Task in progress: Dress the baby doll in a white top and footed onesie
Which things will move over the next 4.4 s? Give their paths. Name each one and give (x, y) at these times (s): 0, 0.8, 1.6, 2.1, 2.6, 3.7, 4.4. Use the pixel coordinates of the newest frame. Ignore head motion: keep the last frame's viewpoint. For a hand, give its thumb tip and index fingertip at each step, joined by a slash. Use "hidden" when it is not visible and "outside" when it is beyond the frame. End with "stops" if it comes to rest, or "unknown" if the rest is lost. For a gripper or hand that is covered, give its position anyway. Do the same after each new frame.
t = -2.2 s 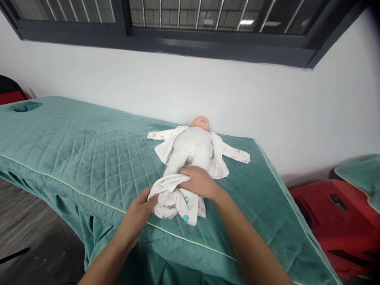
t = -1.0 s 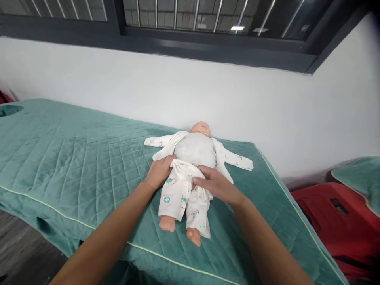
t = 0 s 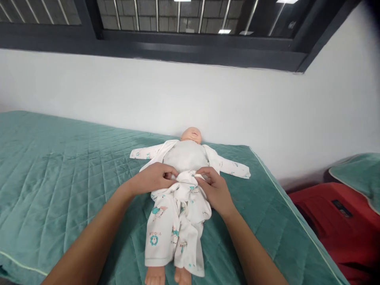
white printed baby pants: (179, 217) (177, 212) (179, 216) (180, 214) (181, 208) (181, 211) (181, 202)
left hand: (180, 182)/(178, 185) (171, 161)/(170, 165) (165, 172)/(162, 170) (165, 177)/(167, 175) (169, 168)/(172, 166) (169, 164)/(169, 163) (178, 148)/(173, 152)
right hand: (196, 177)/(197, 176) (205, 177)/(208, 175) (206, 180)/(208, 180) (205, 181)/(204, 176) (209, 174)/(206, 171) (211, 173)/(211, 169) (201, 154)/(205, 159)

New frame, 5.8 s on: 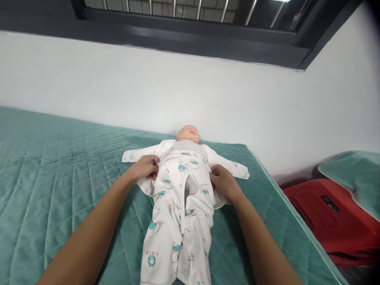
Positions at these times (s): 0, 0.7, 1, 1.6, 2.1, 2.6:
white printed baby pants: (181, 210) (179, 207) (181, 205) (181, 208) (181, 207) (182, 202)
left hand: (158, 171)/(160, 168) (174, 163)/(177, 159) (175, 166)/(178, 159) (171, 152)/(173, 151) (176, 152)/(172, 154) (176, 145)/(175, 145)
right hand: (209, 176)/(210, 175) (205, 170)/(199, 167) (205, 170)/(201, 167) (204, 156)/(204, 156) (197, 155)/(203, 162) (199, 147)/(201, 150)

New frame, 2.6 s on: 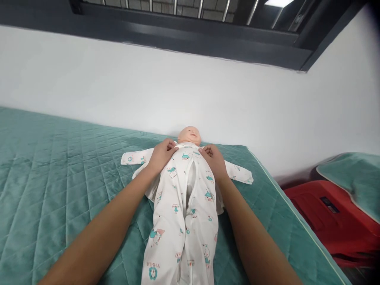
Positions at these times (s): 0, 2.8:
left hand: (178, 147)/(177, 146) (176, 165)/(180, 164)
right hand: (201, 149)/(203, 152) (207, 171)/(200, 162)

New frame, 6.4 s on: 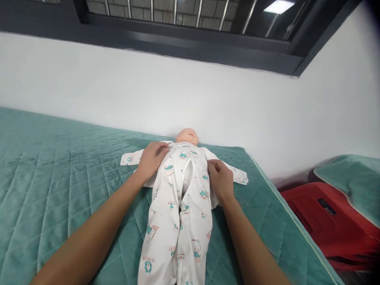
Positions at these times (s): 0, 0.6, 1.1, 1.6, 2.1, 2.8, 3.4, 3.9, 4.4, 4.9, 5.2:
white printed baby pants: (179, 206) (179, 199) (180, 197) (179, 197) (177, 209) (181, 204) (179, 217) stops
white printed long-sleeved baby top: (183, 162) (183, 162) (183, 162) (183, 162) (183, 162) (183, 162) (183, 162) (183, 169) (182, 168) (183, 171) (178, 167)
baby doll: (183, 168) (183, 168) (183, 168) (183, 168) (183, 168) (184, 171) (183, 176) stops
left hand: (167, 149)/(168, 147) (174, 151)/(174, 152) (176, 148)/(173, 150) (173, 145)/(176, 144) (159, 162)/(164, 151) (165, 205)/(169, 201) (147, 209)/(159, 210) (140, 197)/(151, 198) (136, 176)/(132, 178) (119, 169)/(119, 174) (120, 170)/(121, 174)
right hand: (211, 165)/(207, 162) (197, 153)/(200, 159) (198, 153)/(196, 158) (198, 148)/(198, 151) (206, 173)/(203, 161) (195, 205)/(187, 194) (207, 214)/(201, 217) (233, 215)/(226, 206) (213, 191)/(217, 196) (245, 193)/(236, 182) (196, 196)/(198, 196)

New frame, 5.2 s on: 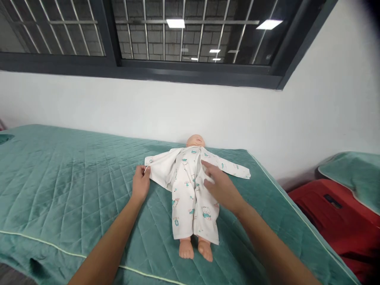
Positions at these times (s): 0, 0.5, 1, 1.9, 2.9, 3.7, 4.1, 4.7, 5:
white printed long-sleeved baby top: (191, 166) (192, 168) (195, 171) (196, 177) stops
left hand: (150, 166)/(148, 170) (153, 166)/(152, 170) (200, 172)/(198, 175) (195, 146)/(198, 147) (196, 145)/(197, 146) (195, 148)/(198, 147) (194, 147)/(200, 147) stops
right hand: (208, 180)/(209, 179) (212, 185)/(210, 186) (204, 146)/(204, 147) (203, 149)/(203, 151) (202, 145)/(198, 145) (200, 149)/(200, 147) (205, 149)/(199, 149) stops

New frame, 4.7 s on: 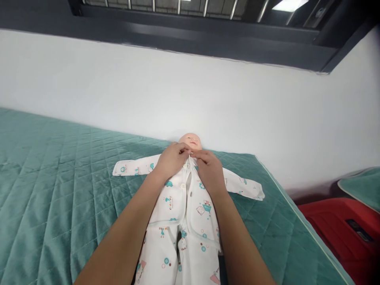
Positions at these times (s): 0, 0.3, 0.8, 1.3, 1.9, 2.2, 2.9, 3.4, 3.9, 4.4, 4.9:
left hand: (190, 150)/(194, 154) (189, 152)/(193, 152) (185, 151)/(190, 153) (192, 152)/(191, 154) (185, 154)/(190, 154) (186, 168)/(188, 169) (189, 168)/(191, 169) (188, 170)/(189, 169) (183, 170)/(189, 166) (187, 169)/(189, 168) (185, 177)/(185, 182)
right hand: (200, 159)/(190, 157) (201, 159)/(191, 156) (203, 160)/(191, 158) (196, 156)/(189, 155) (186, 171)/(194, 172) (192, 174)/(194, 174) (196, 171)/(193, 169) (188, 176)/(189, 167) (188, 178)/(188, 167) (192, 197)/(200, 199) (193, 198)/(202, 212)

